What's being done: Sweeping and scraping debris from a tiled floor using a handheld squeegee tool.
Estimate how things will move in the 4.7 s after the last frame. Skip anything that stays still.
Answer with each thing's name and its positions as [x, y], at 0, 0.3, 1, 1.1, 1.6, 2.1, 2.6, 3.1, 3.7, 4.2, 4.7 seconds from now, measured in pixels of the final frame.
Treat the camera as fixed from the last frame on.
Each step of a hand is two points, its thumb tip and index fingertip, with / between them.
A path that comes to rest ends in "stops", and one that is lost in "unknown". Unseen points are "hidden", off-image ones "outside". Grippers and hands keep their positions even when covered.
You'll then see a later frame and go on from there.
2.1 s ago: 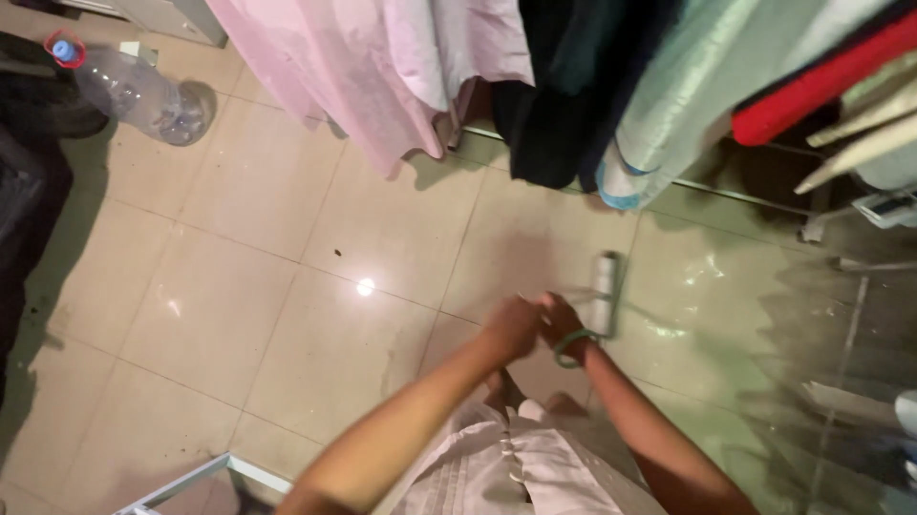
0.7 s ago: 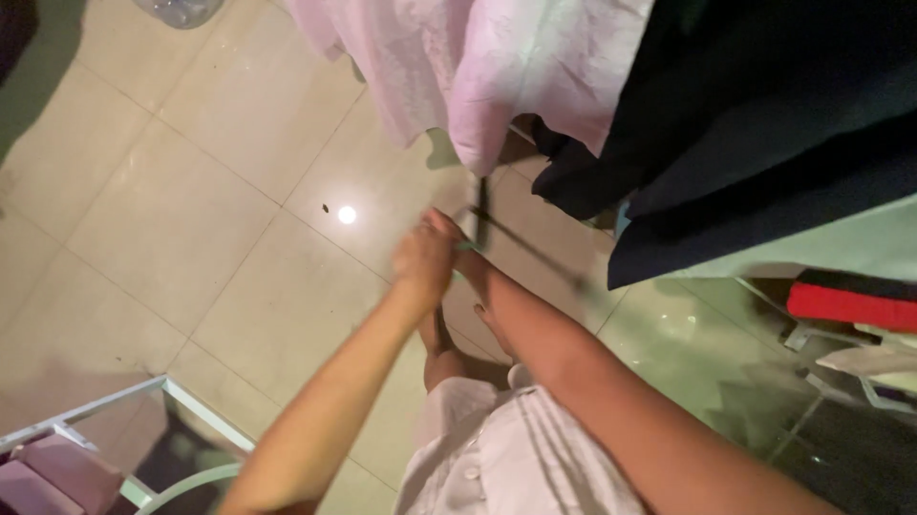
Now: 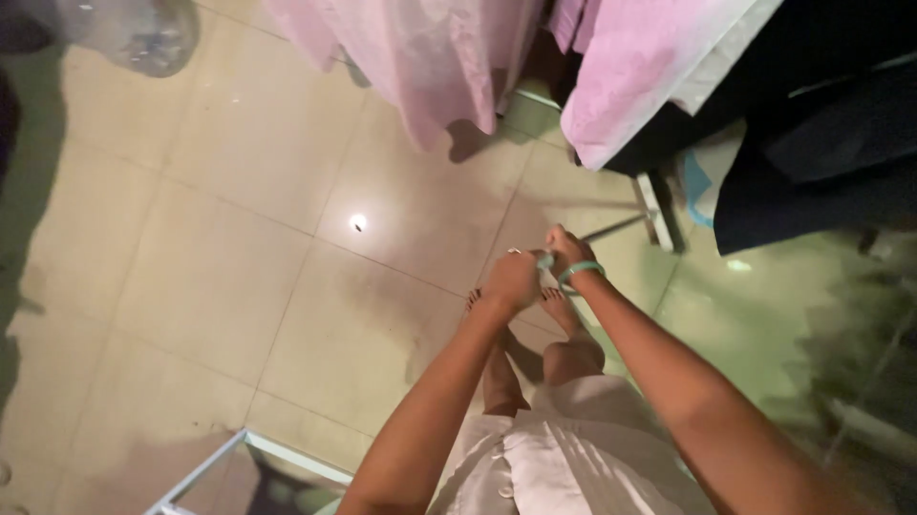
long-handled floor squeegee: [609, 230] [453, 191] [556, 239] [508, 230] [408, 204] [408, 237] [425, 312] [332, 347] outside [347, 414] outside
left hand: [525, 275]/[537, 260] [392, 264]/[406, 246] [473, 292]/[486, 274] [427, 277]/[439, 264] [381, 299]/[382, 270] [398, 288]/[378, 266] [404, 435]/[410, 395] [402, 388]/[392, 384] outside [374, 393]/[379, 387] outside
right hand: [547, 254]/[550, 239] [402, 225]/[403, 220] [492, 272]/[492, 265] [440, 259]/[452, 256] [378, 256]/[378, 249] [394, 263]/[387, 259] [407, 328]/[410, 345] [355, 359]/[351, 357] outside [393, 374]/[391, 371] outside

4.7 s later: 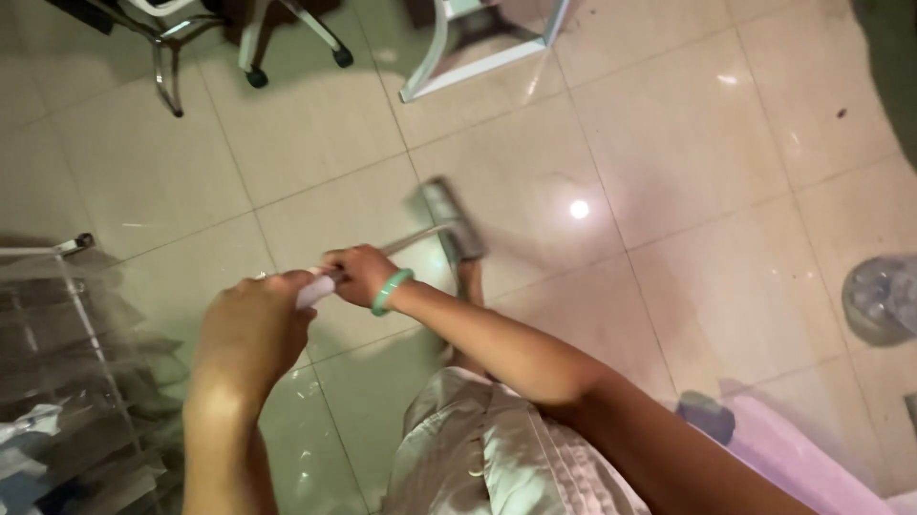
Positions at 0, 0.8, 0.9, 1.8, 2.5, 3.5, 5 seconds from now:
long-handled floor squeegee: [413, 239] [481, 146] [438, 138] [505, 29] outside outside outside
left hand: [318, 309]/[327, 282] [399, 203]/[397, 185] [357, 182]/[357, 167] [442, 64]/[437, 54] [542, 41]/[545, 48] [585, 16]/[584, 18] outside
right hand: [338, 280]/[331, 272] [427, 212]/[426, 202] [371, 201]/[372, 191] [441, 115]/[426, 93] [524, 74]/[511, 50] [547, 47]/[545, 40] [546, 50]/[544, 18]

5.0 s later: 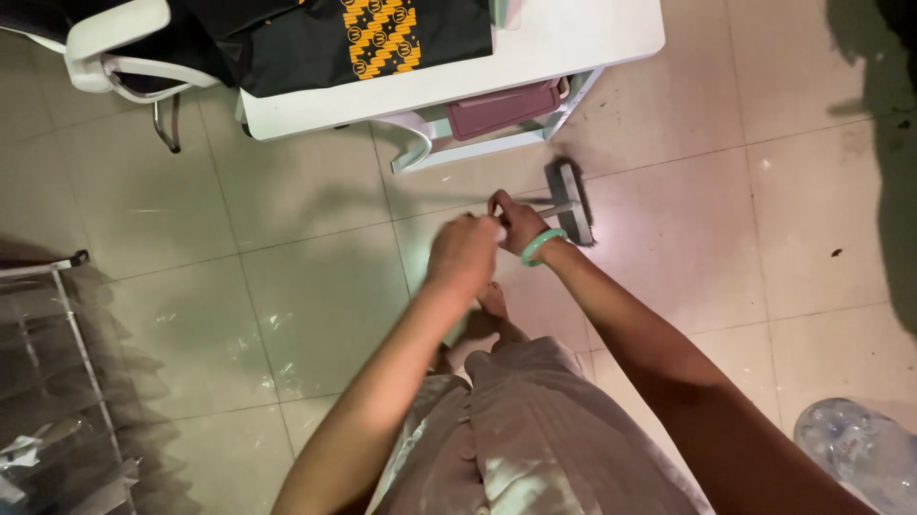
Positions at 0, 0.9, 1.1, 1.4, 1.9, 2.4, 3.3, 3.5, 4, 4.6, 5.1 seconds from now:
long-handled floor squeegee: [552, 210] [428, 200] [469, 208] [595, 234] [425, 252] [544, 325] [587, 345] [520, 320] [642, 208] [674, 114] outside
left hand: [480, 246]/[493, 236] [373, 252]/[390, 237] [455, 254]/[458, 253] [509, 298]/[506, 271] [418, 297]/[420, 291] [447, 380]/[452, 364] [502, 418]/[503, 399] [446, 404]/[446, 381] [640, 265]/[637, 264] [701, 153]/[692, 137] [733, 43]/[716, 57]
right hand: [491, 239]/[492, 211] [361, 232]/[368, 208] [432, 238]/[433, 230] [530, 274]/[517, 249] [390, 307]/[383, 278] [457, 339]/[473, 324] [513, 366]/[515, 357] [442, 349]/[448, 341] [587, 236]/[601, 246] [629, 189]/[623, 183] [660, 114]/[659, 109]

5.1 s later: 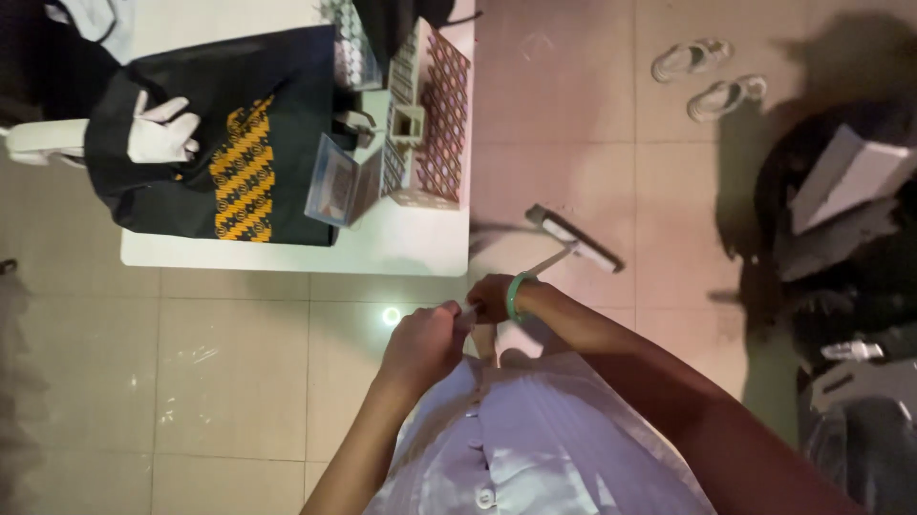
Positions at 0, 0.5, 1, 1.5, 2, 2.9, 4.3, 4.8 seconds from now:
long-handled floor squeegee: [545, 265] [580, 161] [672, 24] outside [562, 45] [436, 126] outside outside
pink Paperline receipt book: hidden [467, 39] [467, 39] [467, 39] [467, 39] [441, 73] outside outside
left hand: [466, 323]/[458, 327] [575, 230]/[561, 214] [698, 33]/[677, 35] outside [553, 16]/[551, 31] [428, 103]/[426, 118] outside outside
right hand: [479, 319]/[485, 311] [552, 241]/[536, 237] [619, 107]/[605, 99] [600, 21]/[579, 15] outside/[582, 7] [463, 51]/[464, 50] outside outside

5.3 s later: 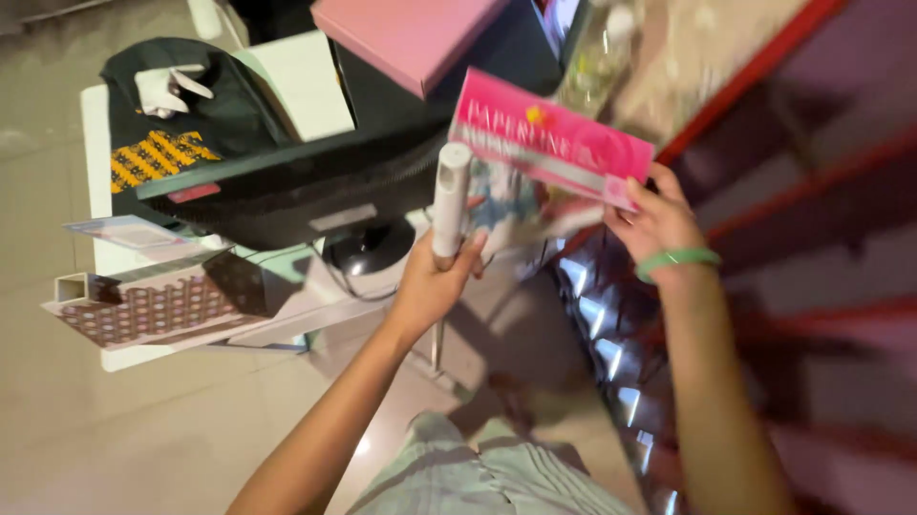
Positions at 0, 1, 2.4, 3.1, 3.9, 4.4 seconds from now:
long-handled floor squeegee: [441, 293] [425, 318] [387, 395] [361, 383] [434, 455] [451, 375]
pink Paperline receipt book: [552, 140] [428, 37] hidden hidden hidden hidden
left hand: [482, 234]/[479, 200] [433, 279]/[438, 306] [412, 477]/[415, 469] [388, 469]/[390, 460] outside [466, 462]/[468, 451]
right hand: [634, 185]/[638, 163] [522, 25]/[506, 50] [408, 426]/[401, 427] [380, 416]/[369, 420] outside [467, 409]/[460, 408]

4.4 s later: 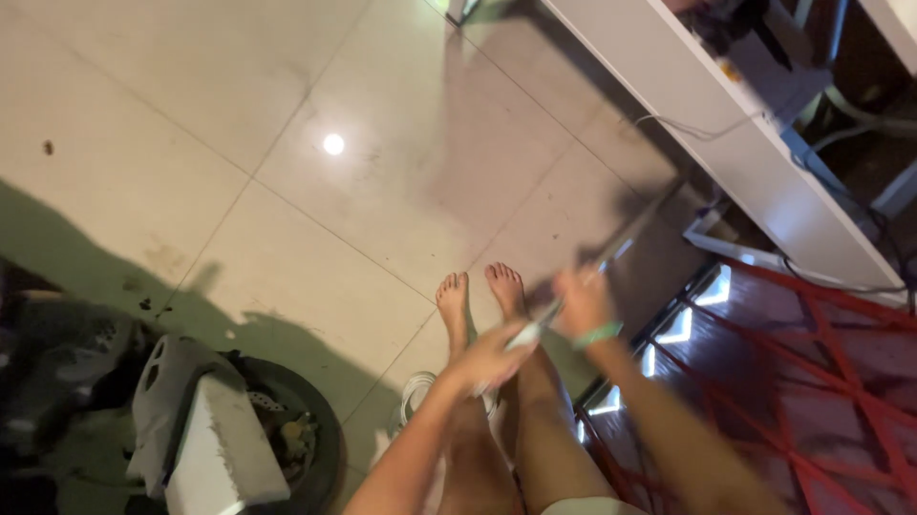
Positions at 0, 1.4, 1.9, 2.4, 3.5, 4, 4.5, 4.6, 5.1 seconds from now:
long-handled floor squeegee: [609, 257] [488, 276] [597, 224] [494, 250] [501, 176] [493, 144] [487, 194] [510, 161] [478, 231]
left hand: [533, 348]/[538, 337] [431, 370]/[436, 352] [543, 282]/[543, 273] [410, 378]/[420, 358] [437, 327]/[443, 306] [460, 274]/[461, 254] [460, 408]/[453, 377] [485, 329]/[484, 308] [459, 455]/[448, 432]
right hand: [564, 295]/[561, 285] [421, 391]/[412, 375] [572, 252]/[555, 236] [445, 321]/[433, 307] [464, 252]/[455, 250] [484, 228]/[471, 224] [464, 320]/[454, 321] [494, 268]/[484, 259] [470, 360]/[452, 357]

